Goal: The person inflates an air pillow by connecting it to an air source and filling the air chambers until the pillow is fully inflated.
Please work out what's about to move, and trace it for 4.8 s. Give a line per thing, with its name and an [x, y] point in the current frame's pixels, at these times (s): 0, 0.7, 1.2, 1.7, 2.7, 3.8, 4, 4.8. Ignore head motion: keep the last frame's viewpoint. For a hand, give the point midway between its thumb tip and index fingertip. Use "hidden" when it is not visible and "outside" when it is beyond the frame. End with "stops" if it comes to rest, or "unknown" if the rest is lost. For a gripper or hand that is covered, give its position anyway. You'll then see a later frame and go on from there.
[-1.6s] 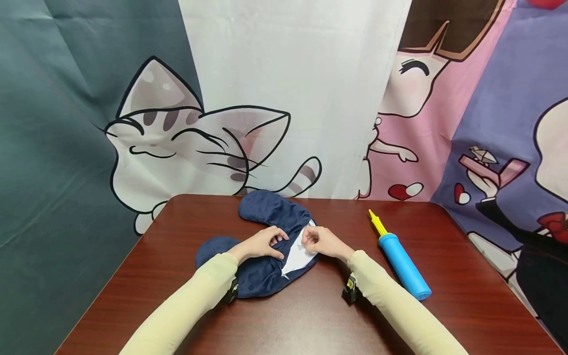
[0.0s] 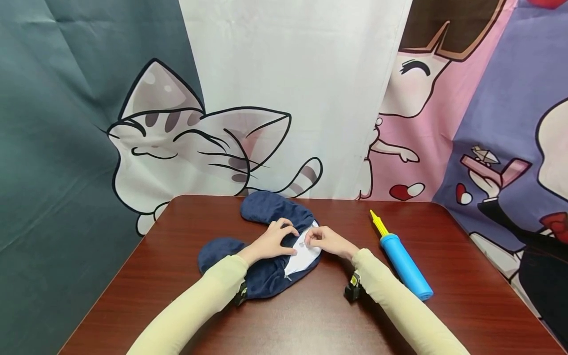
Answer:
blue hand pump with yellow nozzle: [402, 261] [402, 261] [402, 261] [402, 261] [402, 261] [402, 261] [401, 261] [390, 253]
right hand: [307, 246] [307, 243] [308, 243] [307, 244] [315, 232] [385, 236] [389, 242] [377, 245]

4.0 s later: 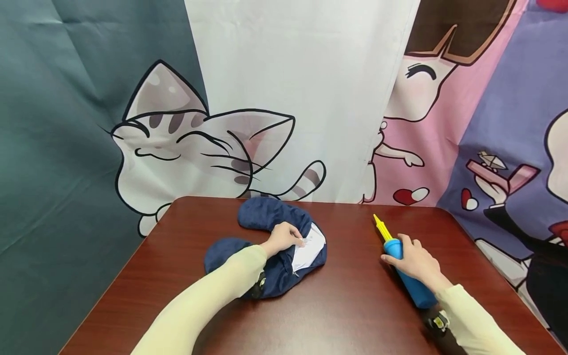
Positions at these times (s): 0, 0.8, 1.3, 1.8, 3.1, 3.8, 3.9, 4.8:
blue hand pump with yellow nozzle: [406, 266] [394, 258] [386, 259] [383, 257] [370, 253] [368, 252] [367, 251] [361, 246]
right hand: [393, 247] [381, 250] [368, 252] [367, 255] [356, 253] [351, 251] [351, 251] [345, 247]

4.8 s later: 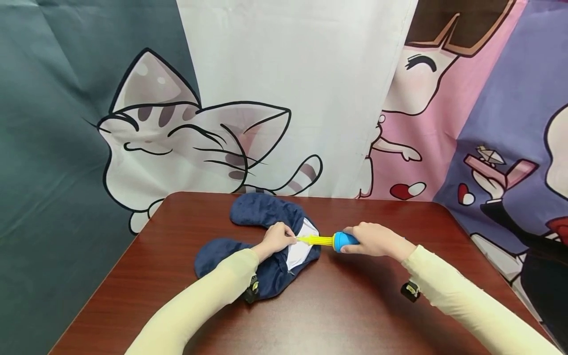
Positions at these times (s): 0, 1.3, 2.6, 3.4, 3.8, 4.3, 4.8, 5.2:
navy U-shaped inflatable neck pillow: [277, 259] [271, 260] [273, 262] [273, 260] [267, 230] stops
blue hand pump with yellow nozzle: [359, 243] [344, 239] [347, 243] [348, 245] [360, 247] [384, 246] [408, 247] [405, 246]
left hand: [295, 242] [307, 234] [318, 238] stops
right hand: [342, 244] [331, 241] [338, 245] [339, 248] [352, 249] [377, 250] [401, 249] [396, 247]

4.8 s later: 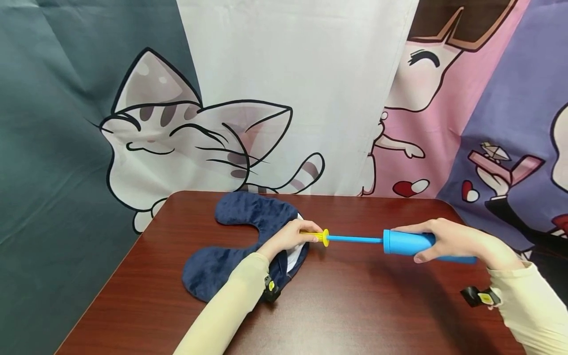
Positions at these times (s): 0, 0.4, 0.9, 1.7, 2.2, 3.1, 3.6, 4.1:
blue hand pump with yellow nozzle: [412, 245] [409, 244] [386, 243] [350, 239] [348, 241] [364, 242] [390, 239] [409, 238]
right hand: [404, 247] [399, 246] [376, 245] [340, 242] [338, 243] [359, 245] [386, 244] [402, 244]

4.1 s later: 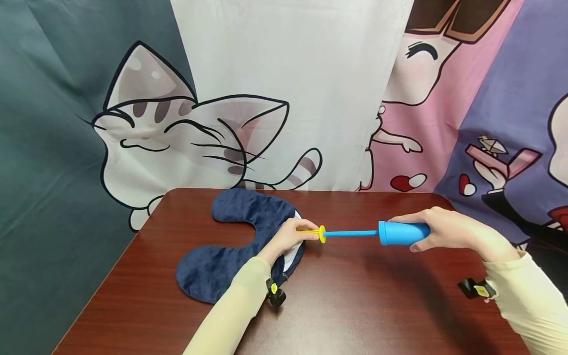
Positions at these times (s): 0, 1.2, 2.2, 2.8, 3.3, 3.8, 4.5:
blue hand pump with yellow nozzle: [406, 234] [354, 233] [368, 237] [398, 236] [397, 236] [373, 237] [345, 237]
right hand: [400, 239] [347, 235] [361, 241] [389, 241] [387, 241] [364, 241] [339, 241]

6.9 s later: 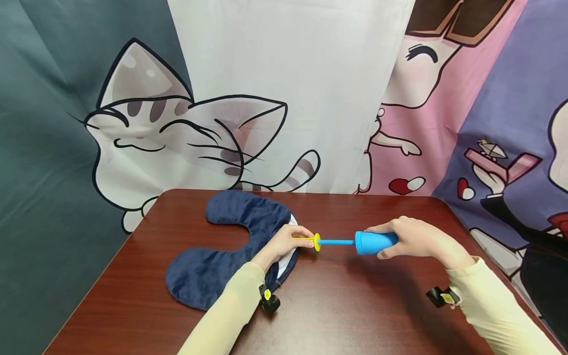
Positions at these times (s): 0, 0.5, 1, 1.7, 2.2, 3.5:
blue hand pump with yellow nozzle: [382, 244] [360, 241] [341, 242] [361, 243] [389, 244] [352, 243]
right hand: [372, 247] [350, 244] [333, 245] [352, 247] [379, 246] [342, 246]

